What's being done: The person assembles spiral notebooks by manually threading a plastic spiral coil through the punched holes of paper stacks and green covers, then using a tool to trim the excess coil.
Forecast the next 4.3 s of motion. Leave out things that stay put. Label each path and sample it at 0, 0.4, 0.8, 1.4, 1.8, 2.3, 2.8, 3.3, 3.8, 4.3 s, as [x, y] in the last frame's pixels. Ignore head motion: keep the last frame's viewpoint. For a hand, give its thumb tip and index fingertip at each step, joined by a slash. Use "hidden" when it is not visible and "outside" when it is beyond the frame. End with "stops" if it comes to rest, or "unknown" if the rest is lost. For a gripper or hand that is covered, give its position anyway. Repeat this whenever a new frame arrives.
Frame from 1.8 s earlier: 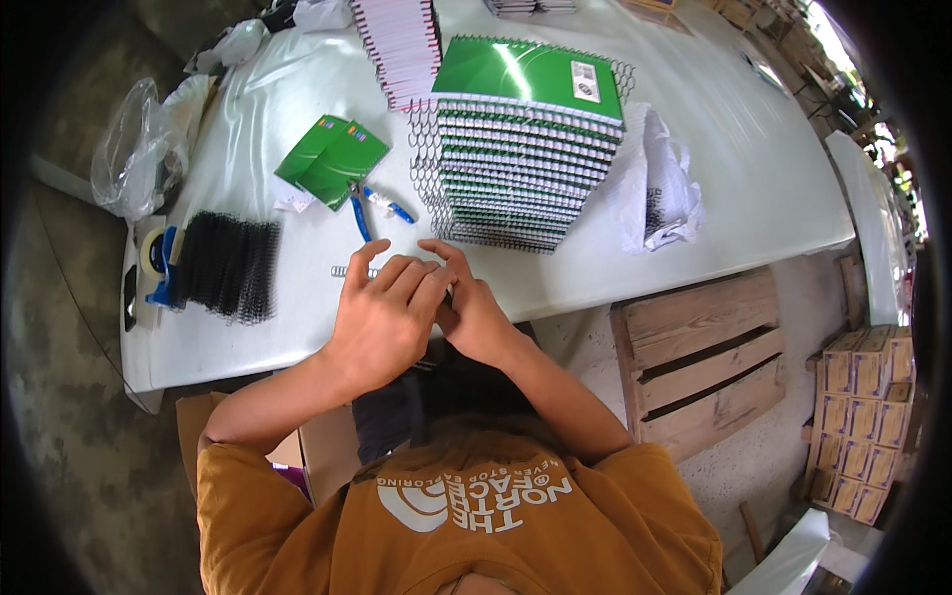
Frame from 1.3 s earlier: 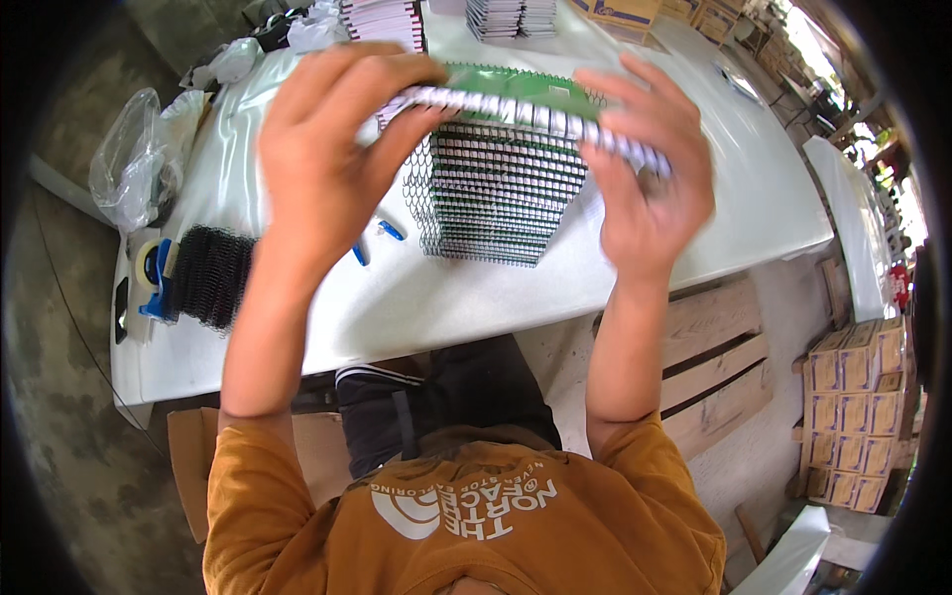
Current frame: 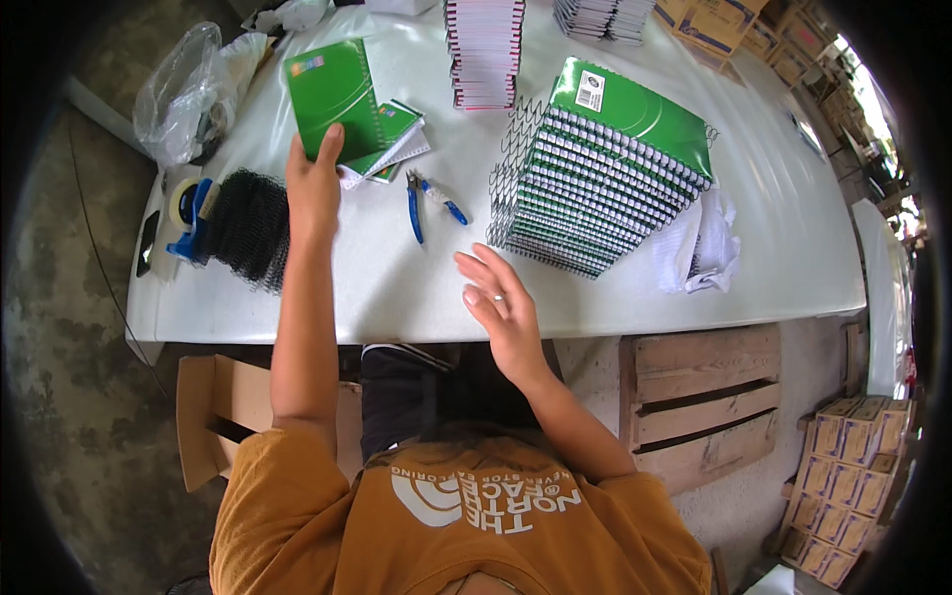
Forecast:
green spiral notebook: [333, 98] [458, 275] [470, 285] [474, 275] [473, 280] [466, 302] [456, 322] [452, 325] [440, 301] [408, 317]
black spiral coil: hidden hidden [309, 243] [401, 258] [396, 244] [395, 262] [400, 268] [405, 274] [410, 279] hidden
left hand: [340, 127]/[341, 127] [420, 279]/[409, 236] [309, 220]/[292, 217] [403, 250]/[392, 276] [407, 239]/[395, 252] [452, 387]/[462, 327] [456, 344]/[398, 249] [458, 348]/[400, 256] [473, 405]/[464, 323] [451, 168]/[416, 111]
right hand: [467, 293]/[477, 250] [477, 293]/[468, 270] [481, 295]/[473, 269] [484, 287]/[476, 265] [485, 291]/[474, 268] [480, 309]/[471, 286] [466, 334]/[447, 306] [454, 330]/[443, 302] [452, 318]/[464, 261] [422, 316]/[429, 315]

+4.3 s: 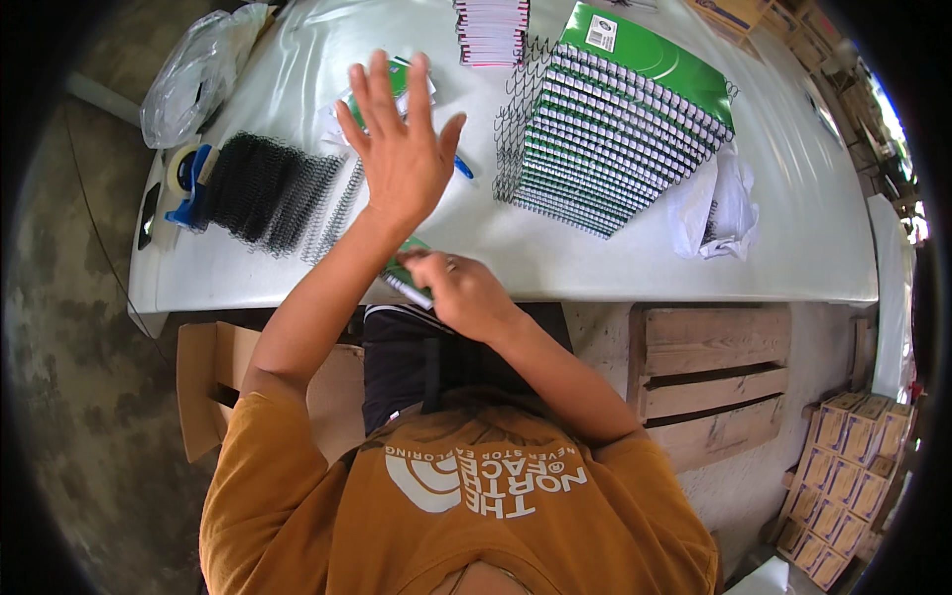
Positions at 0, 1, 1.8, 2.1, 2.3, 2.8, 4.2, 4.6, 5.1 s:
green spiral notebook: [408, 274] [458, 242] [452, 237] [454, 241] [458, 241] [458, 240] outside [652, 56] [648, 55]
black spiral coil: hidden hidden [414, 209] [420, 230] [423, 227] [426, 230] outside [659, 31] [657, 28]
green cover with loose pages: [372, 92] [372, 92] [372, 92] [372, 92] [372, 92] [372, 92] [372, 92] [372, 92] [394, 66]
left hand: [454, 118]/[414, 59] [484, 169]/[435, 89] [485, 268]/[499, 229] [470, 253]/[472, 234] [476, 250]/[477, 235] [468, 258]/[482, 225] [630, 21]/outside [563, 19]/[543, 18] [401, 137]/[382, 84]
right hand: [424, 274]/[430, 272] [463, 256]/[452, 230] [482, 256]/[465, 233] [465, 256]/[459, 236] [465, 253]/[461, 234] [467, 253]/[460, 233] [733, 117]/[785, 116] [723, 97]/[717, 86] [579, 162]/[582, 118]

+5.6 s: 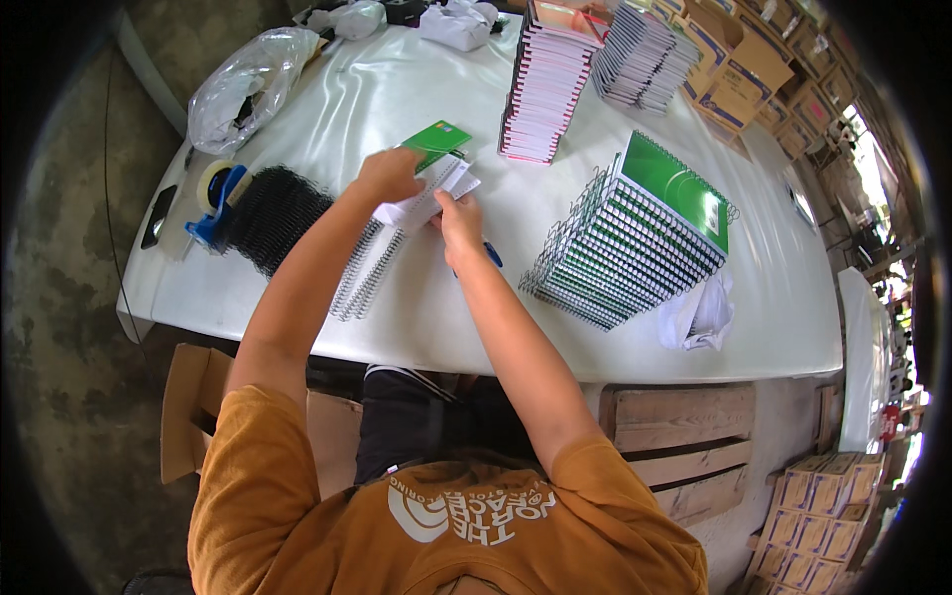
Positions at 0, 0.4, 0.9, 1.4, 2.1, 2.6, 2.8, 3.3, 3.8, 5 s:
unbound notebook with green and purple covers: [439, 190] [446, 191] [431, 171] [447, 218] [469, 296] [472, 301] [473, 299] [478, 297] [468, 298] [467, 306]
green cover with loose pages: [428, 146] [417, 164] stops
left hand: [420, 187]/[419, 161] [406, 226]/[417, 176] [401, 207]/[414, 181] [402, 248]/[396, 194] [438, 305]/[434, 264] [460, 316]/[449, 275] [461, 299]/[444, 269] [461, 304]/[450, 278] [447, 309]/[437, 274] [427, 281]/[428, 272]
right hand: [437, 190]/[443, 181] [440, 195]/[448, 187] [459, 178]/[442, 180] [464, 246]/[467, 228] [488, 317]/[519, 266] [510, 305]/[521, 277] [510, 293]/[512, 280] [496, 290]/[516, 280] [484, 313]/[503, 284] [487, 292]/[495, 286]

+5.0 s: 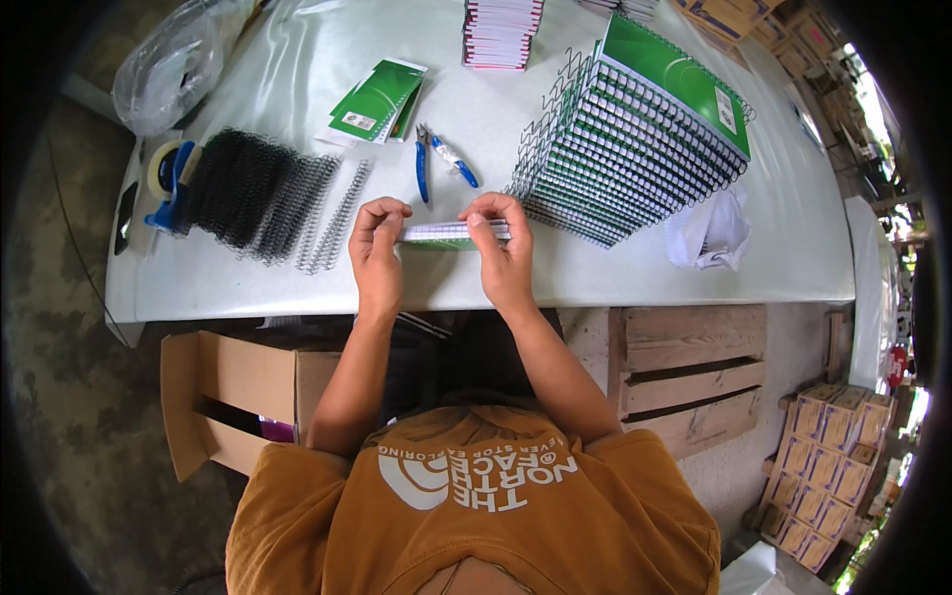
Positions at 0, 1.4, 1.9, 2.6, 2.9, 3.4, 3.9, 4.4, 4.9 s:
unbound notebook with green and purple covers: [446, 235] [465, 228] [465, 225] [457, 239] [453, 241] [449, 252] [443, 269] [446, 289] [441, 295]
black spiral coil: [342, 213] [326, 180] [391, 203] [382, 210] [385, 217] [386, 227] [371, 229] [360, 235] [357, 236]
left hand: [396, 214]/[398, 204] [331, 171]/[325, 170] [390, 203]/[380, 221] [400, 225]/[401, 210] [401, 225]/[399, 208] [385, 242]/[394, 213] [427, 343]/[411, 264] [441, 351]/[411, 256] [457, 309]/[375, 207]
right hand: [466, 217]/[475, 209] [474, 233]/[468, 210] [475, 230]/[470, 208] [471, 250]/[461, 226] [467, 253]/[458, 229] [460, 263]/[449, 234] [461, 277]/[447, 251] [453, 288]/[438, 263] [435, 297]/[430, 261]

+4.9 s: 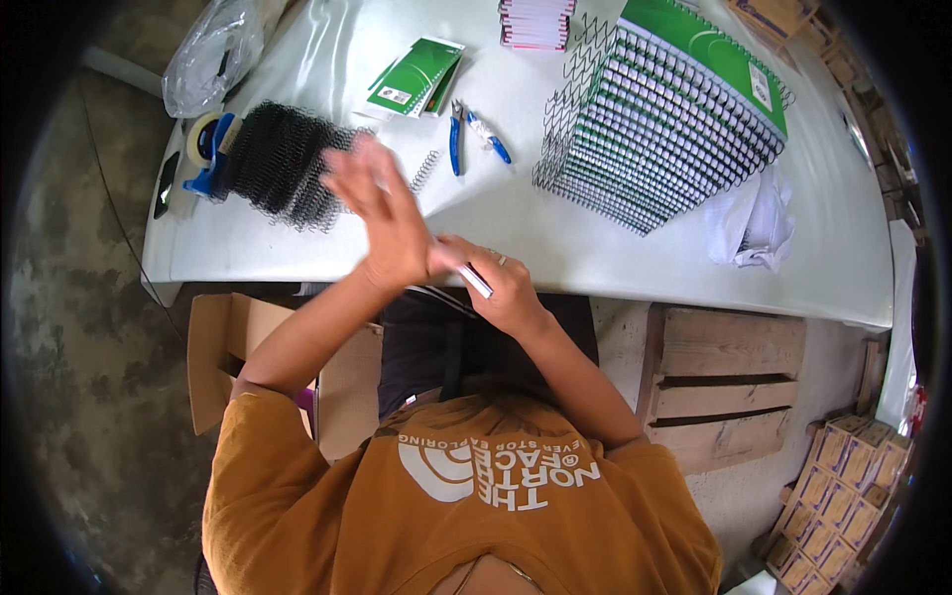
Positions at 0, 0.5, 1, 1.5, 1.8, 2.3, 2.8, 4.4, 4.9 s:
unbound notebook with green and purple covers: [464, 269] [457, 260] [466, 268] [451, 259] [455, 278] [459, 281] [464, 222] [504, 194] [508, 190]
black spiral coil: [385, 206] [378, 205] [388, 215] [441, 187] stops
left hand: [479, 284]/[398, 175] [458, 250]/[430, 233] [460, 192]/[460, 153] [419, 123]/[405, 102] [513, 124]/[516, 100] [494, 135]/[490, 104] [427, 131]/[422, 93] [444, 138]/[445, 156] [447, 140]/[440, 162]
right hand: [459, 271]/[454, 233] [457, 274]/[465, 262] [465, 291]/[462, 292] [456, 296]/[448, 293] [462, 302]/[447, 303] [464, 305]/[451, 306] [470, 256]/[448, 230] [526, 208]/[524, 185] [531, 207]/[529, 182]

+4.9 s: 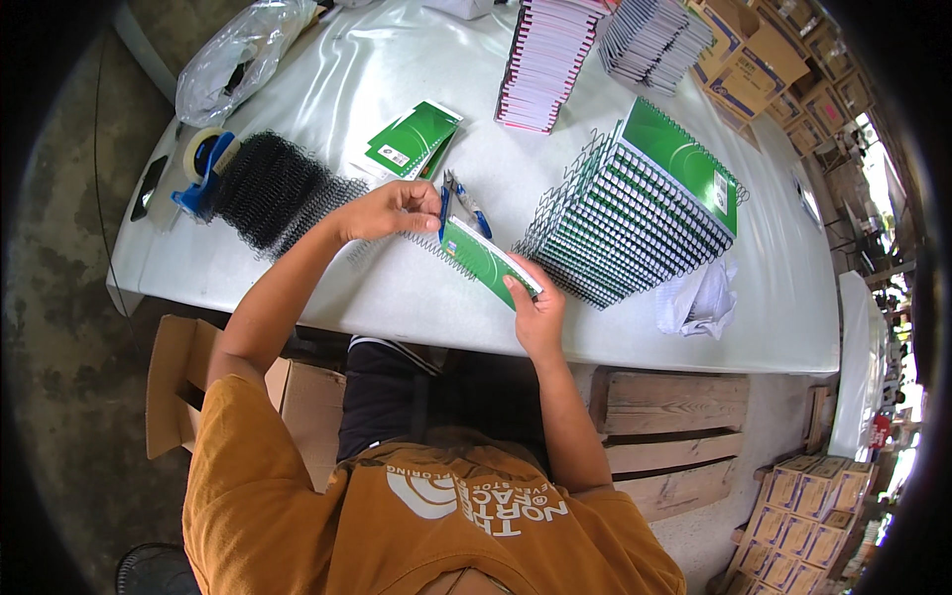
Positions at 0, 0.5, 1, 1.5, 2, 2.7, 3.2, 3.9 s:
unbound notebook with green and purple covers: [488, 262] [497, 259] [526, 338] [490, 386] [404, 417] [406, 433] [437, 422] [454, 408]
black spiral coil: [424, 214] [422, 210] [399, 209] stops
white punched paper sheets: hidden hidden hidden [441, 368] [329, 422] [348, 435] [268, 378] [239, 408]
left hand: [443, 209]/[431, 228] [440, 216]/[441, 219] [510, 362]/[529, 302] [397, 392]/[404, 383] [351, 457]/[346, 439] [355, 443]/[342, 413] [266, 406]/[271, 398] [229, 421]/[227, 422]
right hand: [507, 279]/[508, 256] [517, 273]/[524, 254] [523, 325]/[496, 307] [465, 367]/[430, 357] [409, 423]/[390, 391] [413, 414]/[400, 396] [432, 390]/[411, 378] [453, 386]/[435, 372]

